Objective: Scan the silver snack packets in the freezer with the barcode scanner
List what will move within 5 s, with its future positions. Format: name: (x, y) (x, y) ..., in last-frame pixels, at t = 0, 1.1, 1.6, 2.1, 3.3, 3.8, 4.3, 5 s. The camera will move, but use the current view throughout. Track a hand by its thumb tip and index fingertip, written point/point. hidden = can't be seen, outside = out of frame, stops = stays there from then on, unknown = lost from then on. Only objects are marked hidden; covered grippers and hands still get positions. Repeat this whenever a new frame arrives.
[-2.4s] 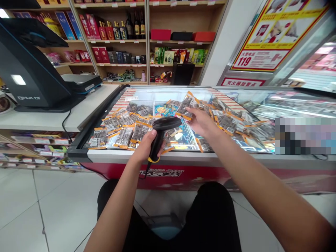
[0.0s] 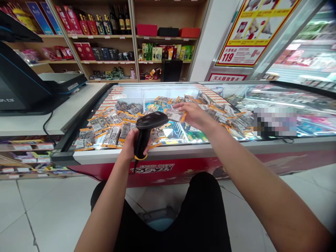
black barcode scanner: (146, 130) (146, 129) (153, 134) (150, 132) (151, 132) (154, 135) (150, 133) (151, 133)
silver snack packet with orange edges: hidden (213, 102) (178, 109) (162, 106) hidden hidden hidden hidden
silver snack packet with orange edges: hidden hidden hidden hidden (192, 108) (182, 113) (173, 109) hidden
left hand: (135, 127)/(153, 134) (137, 128)/(152, 130) (149, 136)/(154, 140) (146, 135)/(152, 137) (147, 135)/(154, 137) (149, 135)/(155, 139) (146, 133)/(154, 136) (146, 134)/(152, 138)
right hand: (175, 109)/(174, 108) (208, 109)/(213, 101) (173, 100)/(174, 96) (155, 109)/(159, 100) (195, 97)/(197, 102) (183, 98)/(187, 107) (178, 104)/(173, 106) (185, 119)/(185, 117)

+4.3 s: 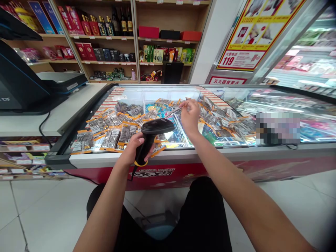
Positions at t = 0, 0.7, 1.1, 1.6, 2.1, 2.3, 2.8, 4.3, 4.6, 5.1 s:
silver snack packet with orange edges: hidden (191, 119) (185, 124) (186, 114) (182, 116) (177, 123) hidden hidden hidden hidden
silver snack packet with orange edges: hidden hidden hidden hidden hidden hidden hidden hidden (182, 114) (172, 121)
right hand: (179, 106)/(174, 109) (187, 122)/(187, 120) (185, 121)/(188, 118) (182, 110)/(191, 105) (176, 115)/(182, 107) (176, 118)/(181, 113) (164, 126)/(164, 130) unknown

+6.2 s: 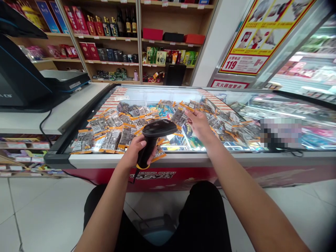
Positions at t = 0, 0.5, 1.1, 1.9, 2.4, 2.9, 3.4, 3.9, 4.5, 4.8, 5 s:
silver snack packet with orange edges: hidden hidden hidden hidden (184, 110) (184, 108) (185, 105) (183, 106) (179, 108) (177, 118) (177, 118)
left hand: (149, 140)/(154, 146) (154, 143)/(159, 147) (156, 143)/(157, 148) (151, 140)/(156, 145) (152, 142)/(155, 146) (151, 140)/(156, 143) (152, 141)/(155, 145) (152, 141)/(155, 145) (151, 140)/(156, 142) stops
right hand: (183, 109)/(186, 112) (188, 106)/(191, 111) (190, 105)/(192, 110) (180, 112)/(178, 110) (179, 115)/(181, 114) unknown

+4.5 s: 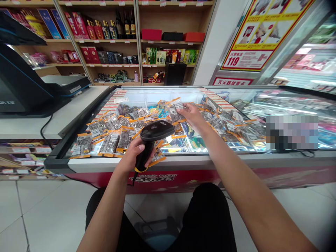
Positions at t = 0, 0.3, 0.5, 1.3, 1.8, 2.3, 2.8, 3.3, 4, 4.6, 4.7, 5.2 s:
black barcode scanner: (151, 140) (151, 140) (151, 141) (151, 140) (150, 138) (148, 138) (145, 136) (143, 136) (146, 136) (147, 136) (146, 136) (139, 134)
silver snack packet with orange edges: (175, 110) (173, 120) (173, 120) (173, 120) (173, 120) hidden hidden hidden hidden hidden hidden hidden
silver snack packet with orange edges: hidden (165, 106) (165, 106) (172, 103) (177, 94) (173, 97) (172, 96) (163, 104) hidden hidden hidden hidden
silver snack packet with orange edges: hidden hidden hidden hidden hidden hidden hidden hidden (182, 109) (173, 98) (171, 100) (170, 105)
left hand: (147, 144)/(154, 145) (147, 144)/(153, 146) (146, 143)/(153, 146) (146, 143)/(153, 146) (145, 141)/(154, 144) (143, 140)/(152, 144) (140, 140)/(152, 140) (138, 140)/(149, 141) (142, 141)/(153, 137) (143, 141)/(151, 143) (142, 140)/(151, 141) (132, 137)/(144, 136)
right hand: (173, 110)/(178, 109) (169, 111)/(170, 114) (171, 106)/(170, 104) (173, 108)/(174, 101) (171, 97)/(173, 99) (171, 86)/(167, 98) (175, 85)/(167, 98) (156, 105)/(165, 105) (189, 109)/(190, 106) (168, 100)/(172, 97) (167, 102)/(168, 99) (163, 107)/(164, 103)

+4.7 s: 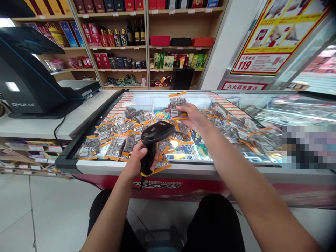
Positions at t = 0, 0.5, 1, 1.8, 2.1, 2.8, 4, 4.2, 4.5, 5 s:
black barcode scanner: (152, 142) (145, 140) (146, 140) (149, 141) (152, 143) (153, 143) (154, 144) (154, 144) (156, 146) (150, 142)
silver snack packet with orange edges: (178, 106) (177, 111) (168, 121) hidden hidden hidden hidden hidden hidden hidden
silver snack packet with orange edges: hidden hidden hidden hidden hidden hidden (216, 103) (214, 103) (199, 109) (189, 114)
left hand: (148, 147)/(157, 147) (138, 143)/(150, 142) (141, 144)/(153, 141) (146, 146)/(156, 143) (149, 148)/(157, 149) (149, 148)/(159, 149) (149, 151)/(158, 147) (149, 151)/(159, 146) (150, 151)/(162, 148) (145, 148)/(159, 142)
right hand: (174, 107)/(175, 104) (170, 112)/(171, 108) (159, 124)/(160, 119) (184, 109)/(188, 105) (183, 100)/(187, 100) (177, 96)/(176, 107) (214, 100)/(213, 99) (207, 89)/(202, 95) (203, 87)/(189, 100) (189, 91)/(178, 106)

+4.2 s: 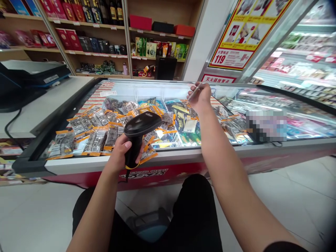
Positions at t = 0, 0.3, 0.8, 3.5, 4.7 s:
black barcode scanner: (138, 134) (141, 135) (134, 132) (136, 134) (125, 132)
silver snack packet with orange edges: (195, 92) (182, 97) (172, 102) hidden hidden
silver snack packet with orange edges: hidden hidden hidden (177, 95) (166, 121)
left hand: (134, 141)/(144, 136) (135, 141)/(147, 138) (129, 138)/(143, 132) (132, 140)/(142, 137) (118, 138)/(133, 132)
right hand: (189, 77)/(184, 84) (185, 73)/(172, 88) (172, 77)/(162, 94) (166, 94)/(174, 93) (156, 125)/(155, 110)

